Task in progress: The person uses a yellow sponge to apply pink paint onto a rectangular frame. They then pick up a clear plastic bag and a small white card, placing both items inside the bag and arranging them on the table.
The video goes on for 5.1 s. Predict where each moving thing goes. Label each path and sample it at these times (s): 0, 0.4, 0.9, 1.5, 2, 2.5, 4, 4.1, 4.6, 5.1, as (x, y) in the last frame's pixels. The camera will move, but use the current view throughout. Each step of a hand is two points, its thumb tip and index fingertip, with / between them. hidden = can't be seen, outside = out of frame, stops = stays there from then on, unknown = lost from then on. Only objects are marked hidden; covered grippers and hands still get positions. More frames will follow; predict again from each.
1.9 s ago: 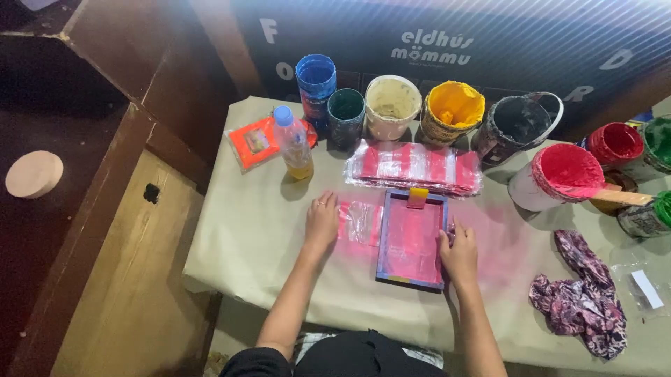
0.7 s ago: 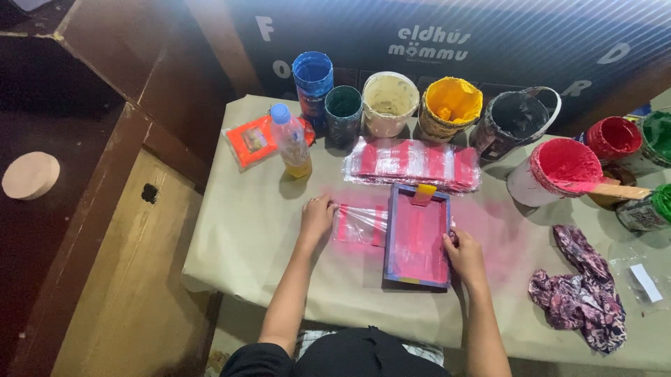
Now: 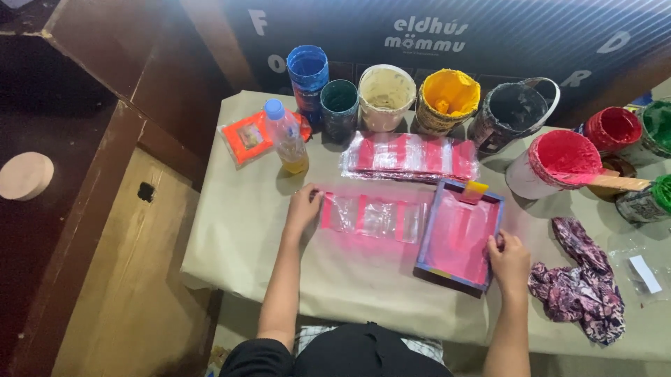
blue rectangular screen frame with pink mesh: (460, 235) (449, 232) (421, 225) stops
small yellow sponge squeegee: (476, 188) (460, 186) (426, 182) (424, 182) (421, 184) (414, 227) (429, 205) (424, 196) (417, 246) (429, 209)
clear plastic bag with pink stripes: (373, 217) (364, 215) (361, 213) (360, 213) (353, 211) stops
left hand: (323, 193)/(321, 191) (315, 189)/(314, 188) (312, 190)/(312, 188) (311, 192)/(308, 185) (389, 258)/(392, 212) stops
right hand: (491, 237)/(498, 231) (478, 233)/(486, 225) (448, 225)/(454, 218) (446, 223)/(454, 216) (427, 191)/(423, 172) (418, 235)/(412, 226) (433, 212)/(430, 208) (424, 201)/(422, 196) (427, 255)/(417, 246) (431, 213)/(427, 209)

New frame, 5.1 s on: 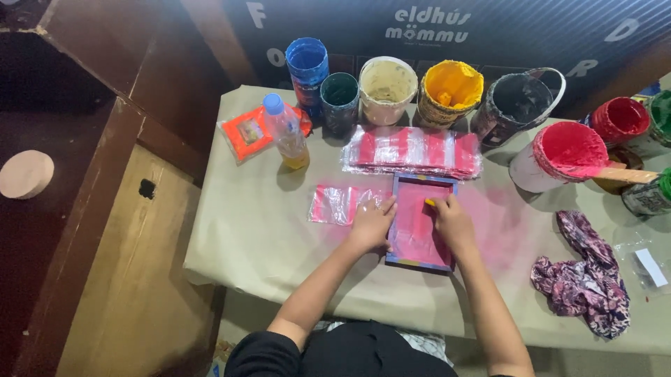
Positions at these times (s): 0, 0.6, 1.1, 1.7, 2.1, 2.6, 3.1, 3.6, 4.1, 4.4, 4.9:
small yellow sponge squeegee: (431, 202) (430, 243) (418, 200) (431, 229) (428, 212) (424, 249) (423, 200) (416, 235) (434, 218) (434, 248) (403, 244)
right hand: (434, 206)/(430, 202) (438, 251)/(428, 242) (422, 205)/(416, 197) (437, 237)/(431, 230) (429, 218)/(427, 212) (432, 255)/(426, 252) (424, 205)/(422, 202) (421, 241)/(417, 236) (437, 223)/(439, 222) (438, 256)/(441, 255) (401, 252)/(405, 251)

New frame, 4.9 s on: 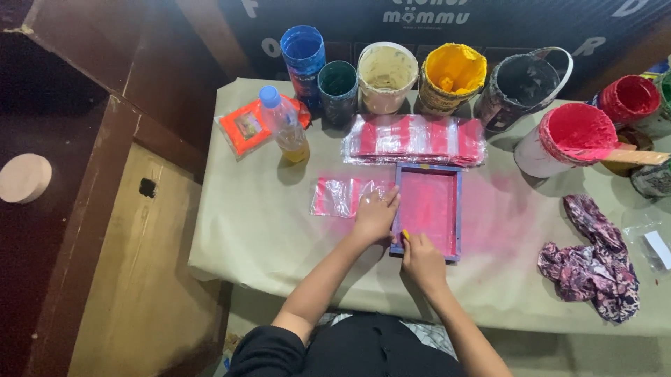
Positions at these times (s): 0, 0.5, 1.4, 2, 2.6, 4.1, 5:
small yellow sponge squeegee: (406, 235) (431, 190) (428, 200) (434, 192) (422, 216) (429, 235) (435, 244)
right hand: (404, 242)/(408, 241) (434, 197)/(431, 191) (428, 206)/(429, 201) (440, 200)/(436, 195) (427, 223)/(423, 217) (429, 241)/(434, 242) (444, 253)/(437, 245)

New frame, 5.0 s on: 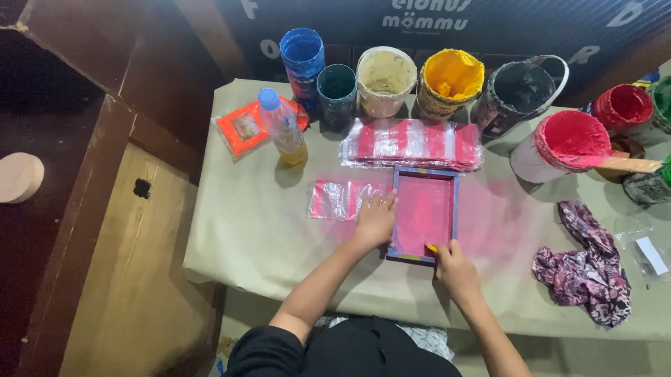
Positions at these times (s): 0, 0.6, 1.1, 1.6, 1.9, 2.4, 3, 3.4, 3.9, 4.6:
small yellow sponge squeegee: (432, 248) (428, 191) (423, 222) (412, 194) (412, 230) (433, 186) (423, 227) (415, 183) (402, 214) (424, 196)
left hand: (392, 245)/(395, 200) (389, 244)/(394, 201) (389, 242)/(395, 200) (389, 240)/(394, 200) (388, 228)/(398, 202) (389, 227)/(398, 203) (390, 233)/(397, 202) (388, 241)/(395, 202) stops
right hand: (442, 257)/(435, 249) (431, 199)/(432, 196) (430, 229)/(426, 223) (419, 200)/(415, 194) (421, 238)/(414, 229) (439, 190)/(435, 184) (432, 238)/(426, 228) (416, 189)/(417, 184) (411, 222)/(403, 213) (429, 204)/(424, 196)

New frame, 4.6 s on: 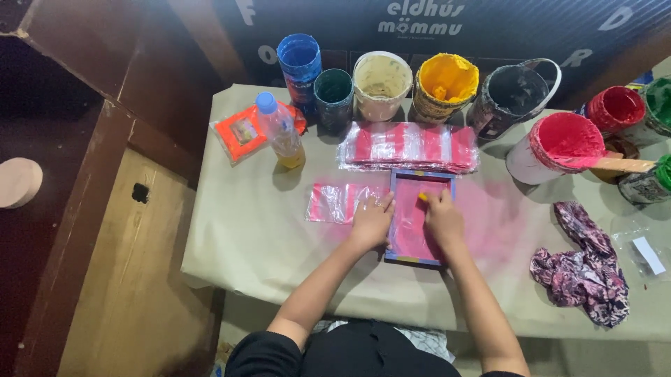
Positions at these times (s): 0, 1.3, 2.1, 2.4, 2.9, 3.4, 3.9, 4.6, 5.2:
small yellow sponge squeegee: (424, 197) (401, 245) (422, 211) (425, 231) (424, 192) (412, 236) (421, 206) (430, 183) (427, 220)
left hand: (386, 247)/(391, 204) (389, 241)/(395, 203) (387, 244)/(393, 203) (387, 245)/(393, 203) (385, 239)/(394, 204) (386, 246)/(393, 203) (385, 246)/(393, 203) (387, 224)/(396, 206) (389, 247)/(395, 199)
right hand: (428, 205)/(423, 197) (410, 254)/(403, 243) (429, 220)/(422, 213) (434, 240)/(429, 232) (430, 199)/(427, 195) (423, 243)/(416, 234) (427, 215)/(422, 208) (431, 187)/(432, 184) (427, 227)/(431, 221)

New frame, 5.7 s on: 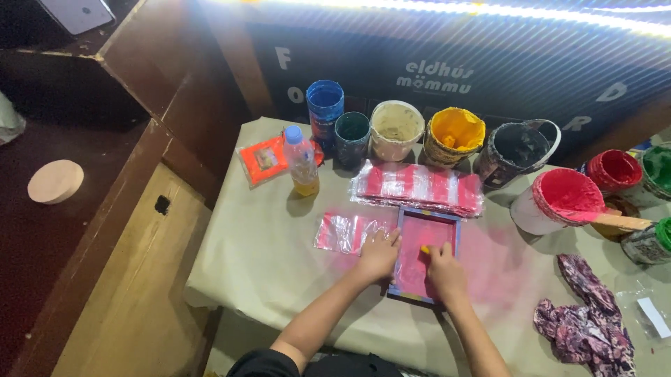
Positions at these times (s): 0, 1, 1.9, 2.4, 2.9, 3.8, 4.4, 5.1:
blue rectangular screen frame with pink mesh: (425, 256) (425, 254) (424, 253) (423, 255) (424, 256) (424, 256) (426, 257) (441, 257)
small yellow sponge squeegee: (426, 249) (422, 265) (407, 253) (426, 221) (427, 211) (432, 213) (435, 211) (449, 212)
left hand: (393, 254)/(401, 240) (389, 267)/(400, 239) (389, 260)/(401, 240) (387, 279)/(397, 238) (386, 279)/(397, 239) (335, 232)/(334, 225) (316, 212)/(316, 212) (312, 212)/(313, 214)
right hand: (430, 257)/(428, 250) (431, 273)/(426, 265) (415, 263)/(409, 253) (431, 230)/(426, 219) (429, 217)/(426, 206) (449, 260)/(459, 256) (452, 260)/(459, 254) (466, 261)/(471, 257)

